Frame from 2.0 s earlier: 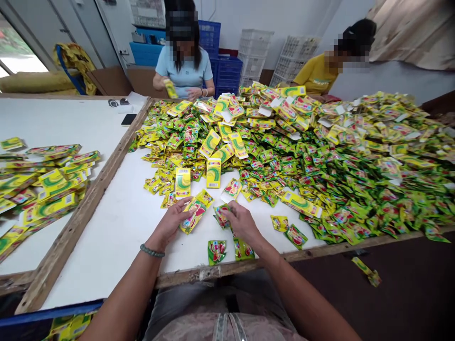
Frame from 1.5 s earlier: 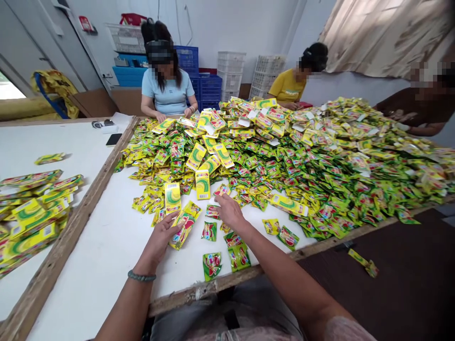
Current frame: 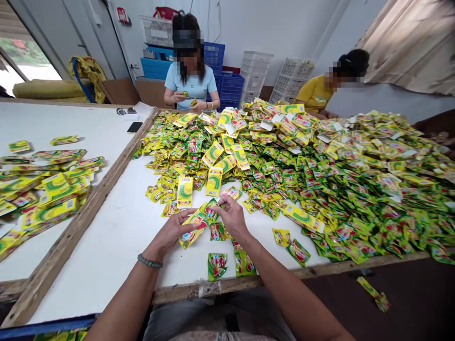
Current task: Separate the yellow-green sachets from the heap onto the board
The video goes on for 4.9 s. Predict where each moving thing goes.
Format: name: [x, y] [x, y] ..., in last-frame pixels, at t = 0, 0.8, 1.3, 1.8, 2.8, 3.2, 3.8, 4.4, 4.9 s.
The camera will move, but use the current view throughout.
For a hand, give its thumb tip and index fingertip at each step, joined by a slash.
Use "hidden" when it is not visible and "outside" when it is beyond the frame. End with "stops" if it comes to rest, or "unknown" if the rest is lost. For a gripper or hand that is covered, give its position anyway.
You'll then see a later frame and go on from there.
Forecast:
yellow carton: [197, 224] [197, 230] [194, 232] [60, 225] hidden hidden hidden hidden hidden
yellow carton: [232, 193] [232, 193] [232, 193] [232, 193] [232, 193] [232, 193] [232, 193] [231, 208] [251, 215]
green sachet: [218, 231] [218, 231] [218, 231] [218, 231] [219, 207] [229, 204] [235, 206] [255, 197] [255, 199]
yellow sachet: hidden hidden hidden [232, 230] [231, 205] [233, 206] [237, 205] [255, 196] [256, 197]
left hand: [202, 224]/[202, 210] [204, 226]/[204, 212] [205, 223]/[206, 212] [156, 202]/[143, 195] [223, 198]/[218, 200] [231, 203]/[224, 200] [235, 210]/[229, 204] [229, 193]/[222, 188] [242, 226]/[241, 208]
right hand: [213, 206]/[220, 206] [209, 215]/[214, 215] [201, 220]/[198, 217] [238, 215]/[229, 205] [234, 201]/[233, 202] [232, 203]/[235, 209] [237, 204]/[236, 203] [253, 194]/[253, 197] [254, 194]/[254, 197]

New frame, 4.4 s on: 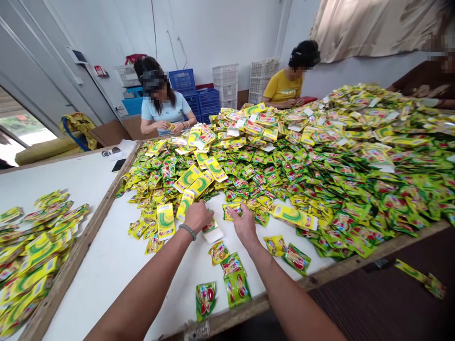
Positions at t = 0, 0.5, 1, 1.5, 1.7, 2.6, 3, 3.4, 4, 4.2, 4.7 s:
yellow carton: [211, 228] [227, 232] [206, 233] [199, 241] [196, 239] [120, 260] [67, 274] stops
yellow carton: [186, 205] [186, 205] [186, 205] [186, 205] [186, 205] [186, 205] [186, 205] [186, 205] [186, 205] [186, 205] [195, 213]
green sachet: [231, 210] [232, 212] [226, 215] [215, 222] hidden hidden hidden hidden hidden hidden hidden
yellow sachet: [232, 208] [232, 210] [227, 213] [216, 220] hidden hidden hidden hidden hidden hidden hidden
green sachet: [205, 299] [205, 299] [205, 299] [205, 299] [205, 299] [205, 299] [203, 281] [198, 230] [194, 228] [200, 228] [220, 214]
yellow sachet: [218, 253] [218, 253] [218, 253] [218, 253] [218, 253] [212, 255] [208, 238] [212, 221] [203, 224] [200, 225] [219, 211]
left hand: [210, 211]/[203, 207] [225, 245]/[224, 224] [207, 232]/[207, 226] [203, 236]/[204, 228] [202, 232]/[203, 225] unknown
right hand: [229, 208]/[232, 209] [230, 207]/[233, 210] [225, 211]/[227, 213] [211, 219]/[213, 218] [212, 221]/[212, 217] [215, 265]/[217, 254] [207, 233]/[209, 234] [213, 216]/[210, 209] [205, 220]/[208, 223] [201, 225]/[199, 225] [216, 211]/[217, 210]

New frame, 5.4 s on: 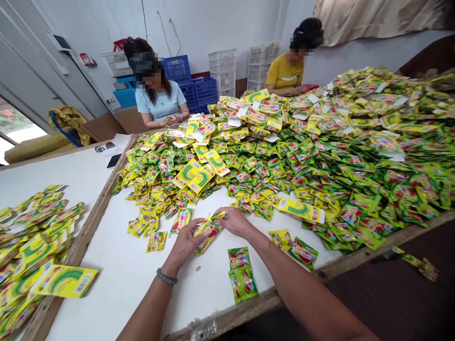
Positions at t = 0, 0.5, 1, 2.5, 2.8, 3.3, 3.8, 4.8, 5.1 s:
yellow carton: [181, 221] [181, 221] [181, 221] [181, 221] [181, 221] [187, 257] [188, 251] [191, 240] [188, 238]
green sachet: hidden hidden hidden hidden hidden [217, 213] [218, 216] [206, 217] [197, 220]
left hand: [210, 231]/[209, 221] [206, 228]/[205, 217] [203, 226]/[204, 216] [35, 241]/[18, 238] [163, 220]/[157, 213] [186, 249]/[183, 229] unknown
right hand: [217, 221]/[214, 216] [212, 216]/[216, 217] [209, 216]/[207, 221] [214, 208]/[211, 208] [211, 195]/[204, 192] [216, 207]/[217, 205] [224, 218]/[225, 214] [208, 202]/[209, 201] [209, 204]/[211, 201]

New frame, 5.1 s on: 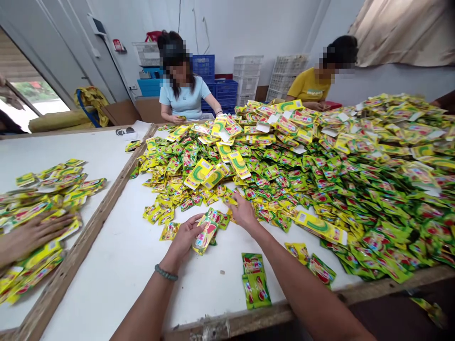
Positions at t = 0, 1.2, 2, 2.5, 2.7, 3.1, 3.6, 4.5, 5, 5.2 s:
yellow carton: [205, 234] [206, 239] [206, 242] [206, 246] [153, 250] [21, 260] [21, 260] hidden hidden hidden
yellow carton: [215, 175] [215, 175] [215, 175] [215, 175] [215, 175] [215, 175] [215, 175] [218, 175] [220, 194] [211, 220]
yellow carton: [198, 173] [198, 173] [198, 173] [198, 173] [198, 173] [198, 173] [198, 173] [208, 169] [196, 209] [196, 209]
yellow sachet: [170, 231] [170, 231] [170, 231] [170, 231] [170, 231] [172, 231] [206, 229] [226, 209] [237, 207] [237, 210]
green sachet: hidden hidden hidden hidden [220, 221] [219, 224] [217, 222] [231, 205] [242, 199] [243, 201]
left hand: [209, 225]/[206, 215] [211, 232]/[212, 221] stops
right hand: [227, 204]/[228, 201] [218, 226]/[217, 218] [217, 226]/[215, 221] [209, 229]/[208, 211] [232, 206]/[230, 202] [220, 224]/[220, 216] [215, 222]/[218, 224] [230, 208]/[235, 214] [242, 198]/[245, 205] [241, 199]/[245, 206]

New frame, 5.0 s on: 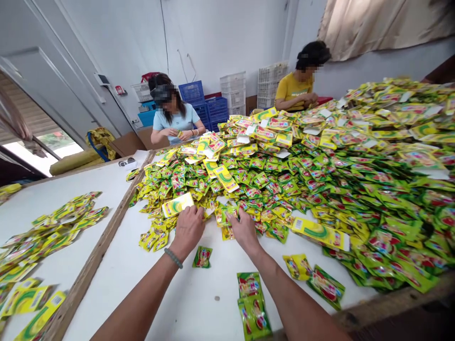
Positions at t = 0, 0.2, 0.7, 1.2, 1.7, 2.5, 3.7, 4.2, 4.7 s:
yellow carton: [206, 212] [200, 240] [203, 238] [202, 254] [203, 254] [204, 252] [195, 250] [186, 262] hidden
yellow sachet: [227, 223] [228, 226] [225, 225] [217, 235] [213, 235] [211, 235] hidden hidden hidden
green sachet: [225, 214] [228, 216] [223, 218] [218, 232] [213, 232] [211, 234] hidden hidden hidden
left hand: [203, 220]/[203, 212] [200, 239]/[199, 223] [209, 240]/[201, 241] [204, 248]/[206, 244] [204, 246]/[208, 237] [202, 248]/[205, 237] [196, 243]/[200, 233] [187, 248]/[187, 240] [119, 243]/[114, 242]
right hand: [228, 213]/[233, 219] [228, 214]/[233, 221] [224, 216]/[225, 217] [218, 234]/[225, 236] [214, 230]/[214, 227] [210, 236]/[216, 234] [202, 238]/[203, 231] [191, 253]/[192, 233] [202, 265]/[210, 254]

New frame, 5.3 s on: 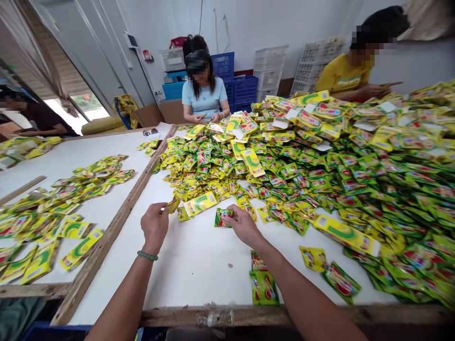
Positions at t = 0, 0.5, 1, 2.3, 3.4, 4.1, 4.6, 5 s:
yellow carton: [200, 204] [200, 204] [200, 204] [215, 225] [234, 211] [225, 224] stops
green sachet: [223, 218] [229, 214] [235, 206] [240, 209] [252, 200] [246, 207] [239, 207] [246, 205]
yellow sachet: [173, 205] [207, 212] [221, 211] [237, 213] [248, 203] [242, 211] [236, 211] [245, 210]
left hand: [170, 205]/[170, 205] [207, 213]/[204, 212] [224, 221]/[219, 215] [216, 216]/[210, 209] [227, 217]/[233, 206] [222, 220]/[223, 213] [219, 218]/[222, 215] [223, 221]/[223, 215]
right hand: [224, 217]/[225, 214] [227, 213]/[230, 211] [233, 206]/[235, 208] [242, 213]/[240, 209] [252, 197]/[252, 196] [246, 205]/[247, 204] [239, 206]/[245, 213] [241, 205]/[245, 210]

